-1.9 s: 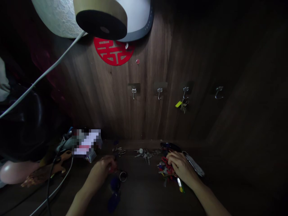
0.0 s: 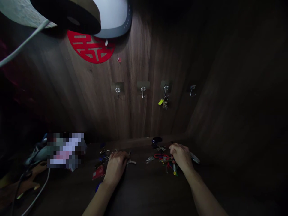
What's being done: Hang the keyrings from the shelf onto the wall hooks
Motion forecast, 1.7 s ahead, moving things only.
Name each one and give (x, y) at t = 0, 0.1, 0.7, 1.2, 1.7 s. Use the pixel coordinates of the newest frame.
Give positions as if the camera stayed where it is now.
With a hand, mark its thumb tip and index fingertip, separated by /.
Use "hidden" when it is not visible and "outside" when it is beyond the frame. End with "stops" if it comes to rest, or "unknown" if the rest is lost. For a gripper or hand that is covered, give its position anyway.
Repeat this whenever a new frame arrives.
silver key bunch with round-headed key: (129, 160) (130, 161) hidden hidden (118, 157)
small silver key bunch: (150, 160) (150, 160) (142, 169) (142, 171) (139, 171)
left hand: (125, 159)/(129, 160) (126, 159)/(129, 160) (127, 158)/(130, 157) (129, 159)/(131, 158) (134, 162)/(135, 159)
right hand: (174, 149)/(170, 153) (174, 148)/(169, 151) (145, 162)/(141, 165) (155, 153)/(151, 155) (140, 165)/(137, 163)

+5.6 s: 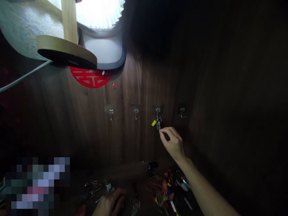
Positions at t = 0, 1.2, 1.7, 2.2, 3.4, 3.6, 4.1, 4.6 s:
silver key bunch with round-headed key: (107, 188) hidden (122, 201) (125, 212) (126, 198) (126, 194) (134, 188) (153, 128)
left hand: (121, 198)/(127, 197) (99, 190)/(102, 186) (113, 194)/(121, 181) (121, 201)/(122, 204) (124, 191)/(124, 196) (124, 191)/(123, 197) (124, 195)/(126, 197) (123, 196)/(124, 202)
right hand: (162, 132)/(159, 133) (144, 185)/(140, 188) (137, 192)/(129, 191) (135, 193)/(128, 195) (128, 203)/(127, 200) (130, 197)/(127, 201) (138, 180)/(136, 186) (155, 121)/(155, 125)

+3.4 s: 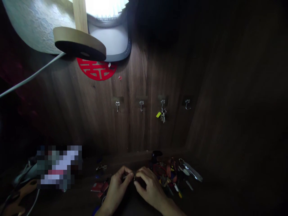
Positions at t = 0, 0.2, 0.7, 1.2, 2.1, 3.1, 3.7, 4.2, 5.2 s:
silver key bunch with round-headed key: (134, 179) (134, 176) (141, 171) (158, 119) (162, 116) stops
blue keychain with large ring: (97, 209) (97, 209) (97, 209) (97, 209) (97, 209) (97, 209) (97, 209) outside (92, 200)
keyring with red card tag: (99, 188) (99, 188) (99, 188) (99, 188) (99, 188) hidden (100, 189) (111, 183) (125, 174)
left hand: (133, 173)/(133, 177) (133, 172)/(132, 177) (132, 176)/(134, 178) (131, 177)/(132, 182) (130, 177)/(133, 182) (112, 164)/(115, 161) (94, 170)/(97, 168) outside/(98, 193) (95, 173)/(98, 169)
right hand: (136, 182)/(135, 180) (138, 178)/(136, 181) (145, 164)/(143, 169) (161, 112)/(161, 116) (164, 109)/(164, 110) (141, 168)/(136, 167) (130, 186)/(123, 184) (140, 176)/(134, 175) (144, 173)/(140, 171)

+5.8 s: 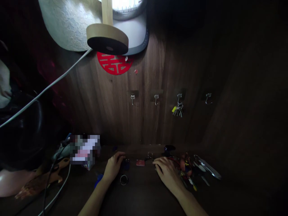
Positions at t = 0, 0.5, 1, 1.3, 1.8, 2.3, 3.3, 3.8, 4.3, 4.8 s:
blue keychain with large ring: (112, 180) (112, 180) (112, 180) (112, 179) (116, 178) (112, 177) (107, 176) stops
keyring with multicoloured braided cord: (186, 169) (186, 169) (186, 169) (186, 169) (186, 169) (186, 169) (190, 164) (196, 167) (192, 165) (199, 169)
left hand: (122, 156)/(125, 155) (106, 151)/(107, 148) (105, 158)/(107, 163) (112, 156)/(115, 159) (114, 161)/(120, 158) (127, 166)/(131, 162) (146, 174)/(153, 171) (165, 172)/(169, 166) (156, 164)/(158, 160) (157, 164)/(159, 159)
right hand: (158, 165)/(153, 165) (154, 171)/(147, 170) (156, 169)/(149, 171) (155, 170)/(146, 169) (155, 169)/(148, 170) (160, 166)/(155, 167) (195, 169)/(188, 166) (213, 164)/(203, 161) (197, 172)/(193, 168) (208, 163)/(208, 167)

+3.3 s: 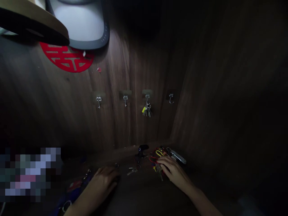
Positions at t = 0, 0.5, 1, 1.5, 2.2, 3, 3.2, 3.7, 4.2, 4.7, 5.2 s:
keyring with multicoloured braided cord: (158, 161) (162, 163) (159, 162) (164, 165) (157, 168) (149, 182) (150, 183) (150, 183) (154, 179) (140, 188) (137, 188)
black-headed key on clasp: hidden hidden hidden hidden hidden (172, 161) (168, 166) (165, 169) (161, 172) (161, 172) (157, 173)
orange keychain with yellow loop: (160, 154) (160, 154) (161, 155) (161, 156) (163, 156) (146, 176) (145, 176) (145, 176) (140, 173) (129, 174) (118, 175)
left hand: (113, 183)/(121, 178) (135, 176)/(139, 168) (127, 169)/(129, 163) (127, 168)/(130, 163) (127, 169)/(129, 163) (127, 170)/(129, 163) (127, 169)/(129, 163) (126, 169)/(129, 162) (159, 205)/(165, 185) (140, 176)/(138, 186) (128, 169)/(128, 176)
right hand: (161, 165)/(156, 163) (175, 157)/(168, 156) (163, 167)/(160, 165) (171, 158)/(171, 161) (160, 173)/(153, 173) (158, 175)/(151, 172) (175, 162)/(167, 160) (174, 164)/(164, 161) (179, 159)/(171, 154) (179, 159)/(172, 154) (165, 164)/(156, 159)

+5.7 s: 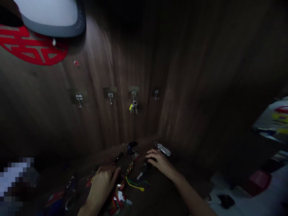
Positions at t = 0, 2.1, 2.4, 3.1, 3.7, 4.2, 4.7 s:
black-headed key on clasp: (144, 169) (156, 111) stops
orange keychain with yellow loop: (94, 179) hidden hidden (94, 180) (112, 178) (101, 172) (98, 174)
right hand: (149, 159)/(145, 158) (155, 106)/(156, 106) (154, 118)/(154, 117) (159, 149)/(156, 146) (159, 152)/(154, 149) (142, 159)/(134, 154) (145, 158)/(140, 161)

